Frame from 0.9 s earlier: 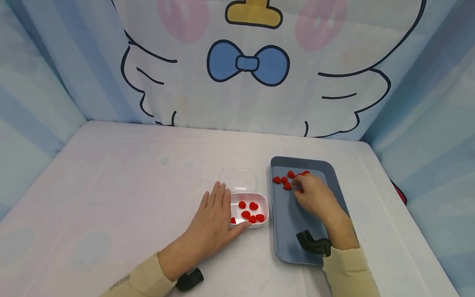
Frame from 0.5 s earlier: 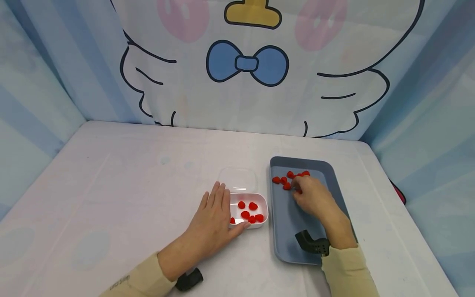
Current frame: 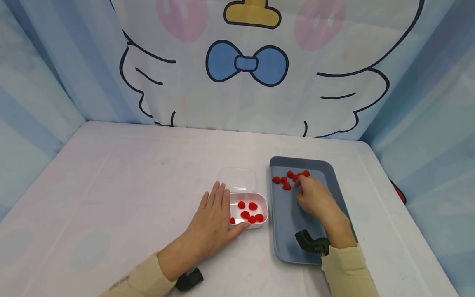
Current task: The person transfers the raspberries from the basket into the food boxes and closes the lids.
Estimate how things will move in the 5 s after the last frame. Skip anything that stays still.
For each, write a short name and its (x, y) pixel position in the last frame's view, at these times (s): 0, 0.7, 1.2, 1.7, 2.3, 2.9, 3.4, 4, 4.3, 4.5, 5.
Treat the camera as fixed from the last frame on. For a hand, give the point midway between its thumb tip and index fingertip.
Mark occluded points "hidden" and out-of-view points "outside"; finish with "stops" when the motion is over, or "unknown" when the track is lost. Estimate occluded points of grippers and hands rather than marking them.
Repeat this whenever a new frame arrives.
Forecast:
red raspberry: hidden (301, 192) (300, 190) (297, 189) (285, 187) (268, 191) (255, 198) (253, 213) stops
right hand: (298, 191) (299, 190) (297, 188) (293, 186) (281, 187) (263, 194) (250, 201) (249, 202) (251, 199) (254, 196) (267, 187)

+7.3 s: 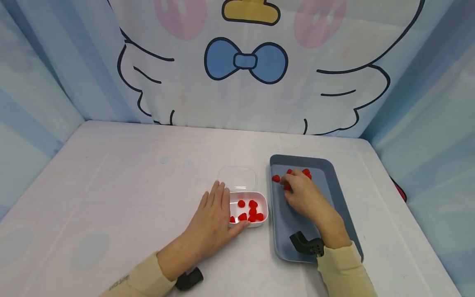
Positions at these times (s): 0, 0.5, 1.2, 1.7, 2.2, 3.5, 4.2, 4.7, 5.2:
red raspberry: (287, 186) (284, 190) (286, 191) (286, 190) (286, 187) (271, 195) (257, 199) (250, 202) (240, 210)
right hand: (284, 187) (282, 192) (283, 195) (284, 191) (282, 189) (264, 199) (253, 202) (247, 203) (266, 187)

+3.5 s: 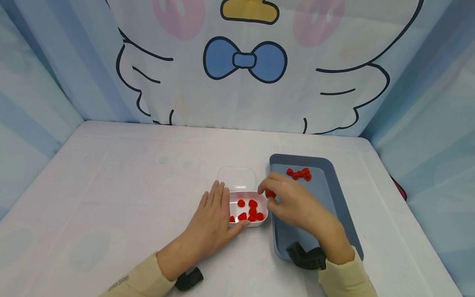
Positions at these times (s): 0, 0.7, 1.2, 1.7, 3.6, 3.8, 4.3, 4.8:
red raspberry: (270, 194) (257, 198) (250, 201) (240, 209) stops
red raspberry: (284, 179) (284, 179) (284, 179) hidden hidden (287, 187) stops
right hand: (264, 198) (253, 201) (246, 203) (266, 187) (281, 184) (283, 184) (287, 186) (287, 187)

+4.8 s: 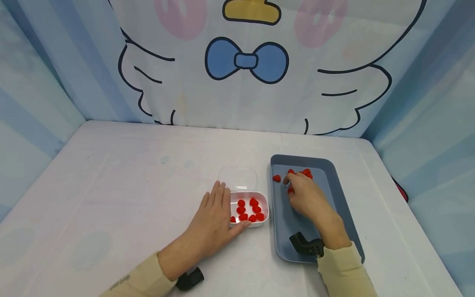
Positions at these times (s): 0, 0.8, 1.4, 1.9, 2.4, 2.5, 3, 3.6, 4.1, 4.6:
red raspberry: (291, 191) (290, 187) (286, 187) (282, 189) (274, 193) (272, 194) (264, 197) (254, 200) (248, 212) (248, 212)
right hand: (288, 188) (287, 188) (282, 190) (276, 192) (267, 198) (265, 198) (257, 201) (250, 203) (254, 198) (269, 183)

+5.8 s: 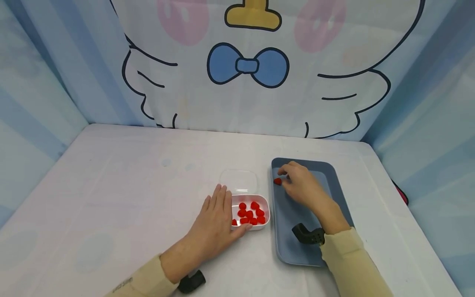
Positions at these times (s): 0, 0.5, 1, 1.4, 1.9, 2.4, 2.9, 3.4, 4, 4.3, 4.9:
red raspberry: (278, 181) (278, 181) (278, 182) (279, 182) (281, 181) (276, 183) (260, 196) (255, 204) (248, 209) stops
right hand: (283, 178) (277, 181) (277, 183) (278, 184) (280, 184) (274, 186) (256, 201) (252, 204) (275, 187) (281, 184) (291, 181)

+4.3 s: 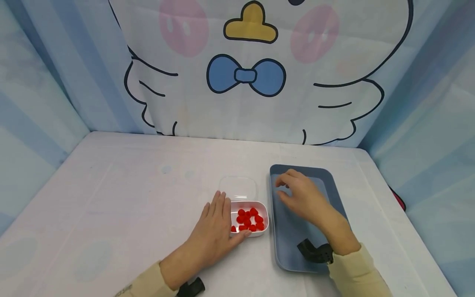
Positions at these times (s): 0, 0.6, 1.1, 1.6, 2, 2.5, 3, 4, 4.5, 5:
red raspberry: (308, 186) (308, 186) (308, 186) (308, 186) (308, 186) (306, 188) (305, 191) (306, 190) (304, 189) (298, 188)
right hand: (279, 190) (289, 187) (296, 187) (302, 188) (306, 188) (307, 189) (304, 191) (303, 192) (301, 189) (296, 188)

